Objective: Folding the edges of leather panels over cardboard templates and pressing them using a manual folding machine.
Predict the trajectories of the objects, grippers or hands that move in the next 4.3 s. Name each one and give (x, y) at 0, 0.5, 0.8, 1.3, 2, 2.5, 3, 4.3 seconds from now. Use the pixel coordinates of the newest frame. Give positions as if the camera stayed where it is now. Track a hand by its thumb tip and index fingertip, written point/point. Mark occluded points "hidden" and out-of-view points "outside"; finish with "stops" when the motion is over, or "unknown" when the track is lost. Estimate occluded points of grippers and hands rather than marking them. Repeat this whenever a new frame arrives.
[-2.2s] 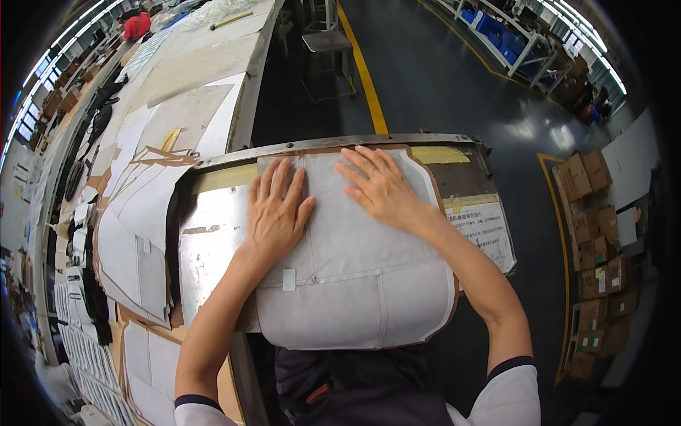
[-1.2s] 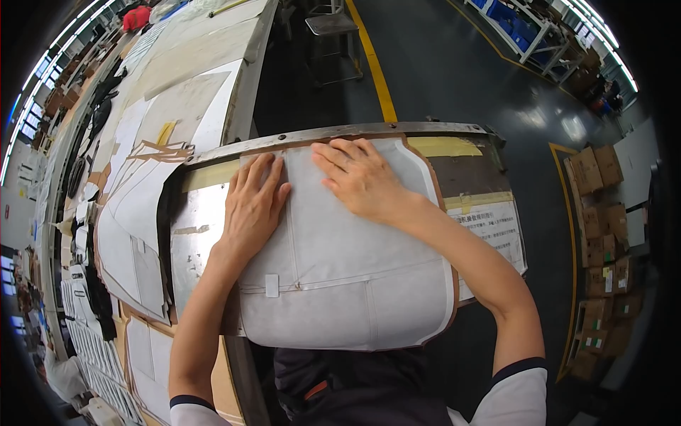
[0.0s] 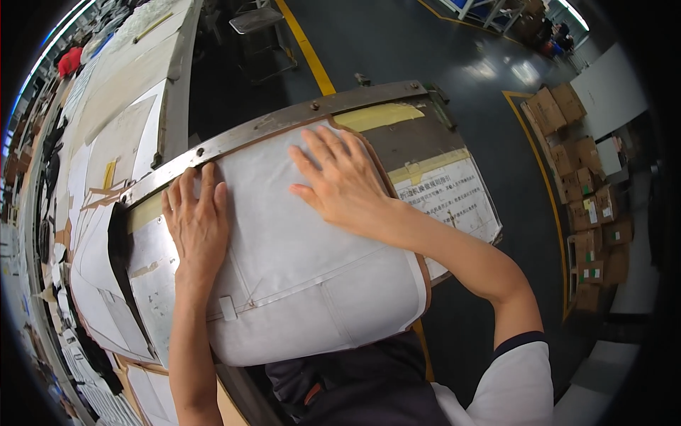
white leather panel with brown edges: (309, 247) (311, 245) (297, 248) (287, 251) (285, 247) (284, 245) (281, 248) (290, 250)
left hand: (220, 188)/(208, 165) (219, 189)/(207, 167) (223, 191)/(209, 166) (226, 199)/(211, 176) (226, 196)/(208, 171) (235, 202)/(208, 175) (230, 213)/(211, 185) (225, 207)/(203, 184)
right hand: (293, 189)/(295, 149) (288, 177)/(291, 141) (297, 178)/(294, 143) (313, 166)/(301, 136) (311, 171)/(300, 135) (307, 179)/(299, 143) (310, 187)/(308, 150) (313, 174)/(309, 145)

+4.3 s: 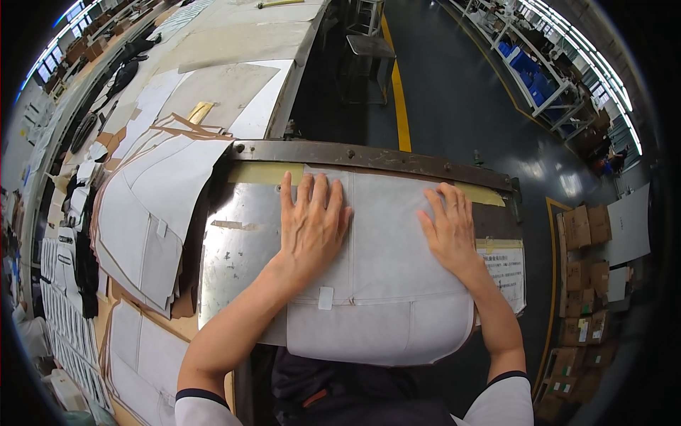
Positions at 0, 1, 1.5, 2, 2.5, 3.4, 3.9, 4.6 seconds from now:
white leather panel with brown edges: (383, 268) (377, 314) (377, 311) (375, 307) stops
left hand: (344, 209)/(337, 180) (342, 297)/(332, 259) (342, 299)/(328, 256) (338, 302)/(324, 257) (332, 299)/(320, 253) (323, 289)/(307, 251) (299, 272)/(313, 234) (303, 274)/(320, 234)
right hand: (421, 217)/(428, 194) (336, 244)/(335, 235) (330, 239)/(329, 232) (334, 246)/(322, 236) (329, 252)/(320, 237) (349, 247)/(343, 239) (350, 251)/(348, 243) (347, 252)/(346, 247)

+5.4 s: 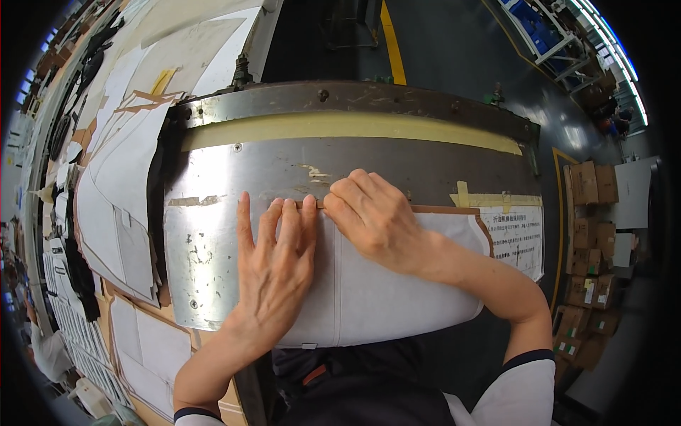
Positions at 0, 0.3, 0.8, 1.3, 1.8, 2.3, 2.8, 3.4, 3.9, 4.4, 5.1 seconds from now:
left hand: (291, 242)/(305, 198) (291, 241)/(307, 199) (284, 251)/(311, 204) (284, 252)/(310, 204) (295, 248)/(314, 204) (289, 247)/(320, 201) (300, 244)/(327, 197) (309, 247)/(333, 204) stops
right hand: (334, 210)/(335, 206) (331, 208)/(333, 205) (355, 216)/(352, 203) (355, 210)/(332, 203) (358, 215)/(340, 207) (406, 211)/(395, 196) (382, 218)/(367, 200) (380, 214)/(364, 202) (380, 214)/(361, 204) (378, 217)/(357, 204) (373, 219)/(351, 204)

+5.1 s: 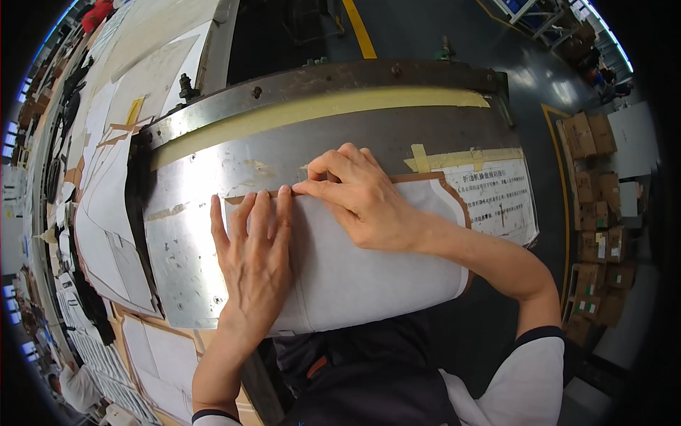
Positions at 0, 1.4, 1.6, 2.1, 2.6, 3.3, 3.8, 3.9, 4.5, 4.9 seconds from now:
white leather panel with brown edges: (343, 269) (362, 225) (336, 199) (314, 233) (331, 251) (317, 268) (307, 278) (303, 280) (303, 282) (298, 285)
left hand: (270, 232)/(284, 187) (247, 312)/(237, 305) (235, 343)/(228, 334) (242, 335)/(244, 322) (196, 270)/(185, 248) (205, 237)/(192, 216) (224, 265)/(218, 248) (228, 272)/(221, 246) (239, 273)/(230, 248) (233, 257)/(189, 230)
right hand: (330, 199)/(302, 188) (423, 66)/(412, 42) (346, 63)/(342, 34) (469, 172)/(472, 147) (439, 278)/(446, 266) (385, 280)/(382, 254) (252, 229)/(243, 211) (249, 228)/(241, 214) (257, 232)/(248, 227) (252, 232)/(239, 214)

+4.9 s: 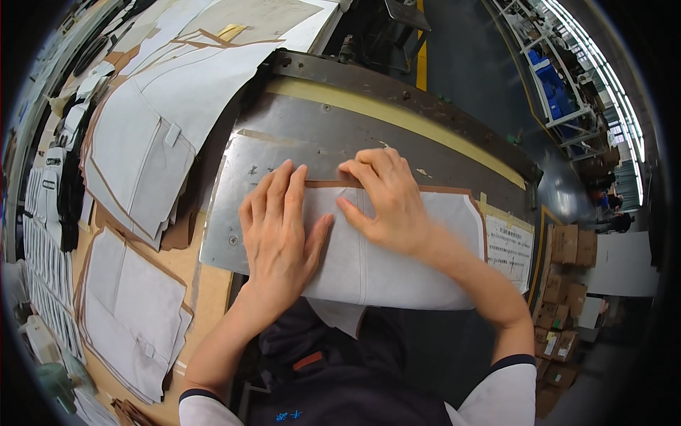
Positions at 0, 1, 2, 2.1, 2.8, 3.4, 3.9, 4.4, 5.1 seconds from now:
left hand: (319, 215)/(302, 167) (336, 205)/(328, 170) (336, 206)/(328, 157) (336, 207)/(329, 157) (336, 202)/(323, 155) (317, 196)/(308, 151) (327, 247)/(330, 213) (309, 228)/(314, 195) (303, 232)/(320, 196)
right hand: (347, 201)/(353, 179) (352, 205)/(351, 193) (349, 200)/(353, 199) (347, 203)/(353, 202) (353, 195)/(363, 185) (355, 192)/(356, 188) (333, 198)/(334, 191) (350, 202)/(348, 194) (349, 211)/(348, 196)

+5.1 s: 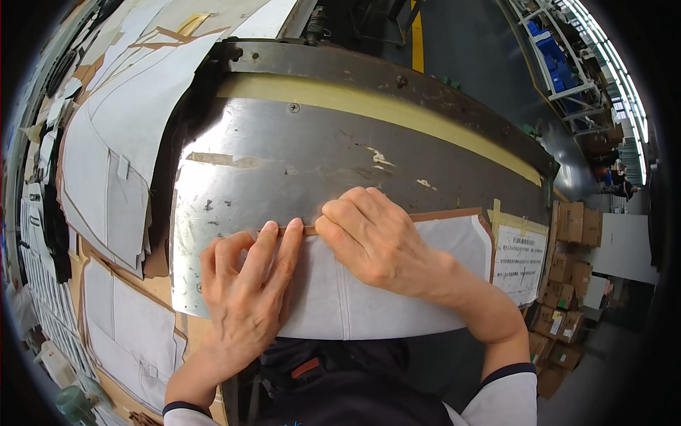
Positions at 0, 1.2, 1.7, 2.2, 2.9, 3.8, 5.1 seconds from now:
white leather panel with brown edges: (372, 298) (373, 301) (375, 301) (377, 302) (375, 304) (373, 308) (450, 297)
left hand: (280, 265)/(294, 225) (284, 268)/(300, 225) (290, 264)/(307, 225) (290, 263)/(312, 224) (263, 282)/(287, 247) (275, 267)/(293, 224) (263, 292)/(253, 274)
right hand: (332, 238)/(328, 223) (330, 235)/(327, 228) (334, 233)/(335, 226) (348, 226)/(339, 224) (349, 241)/(343, 235) (334, 242)/(316, 226) (561, 225)/(570, 213)

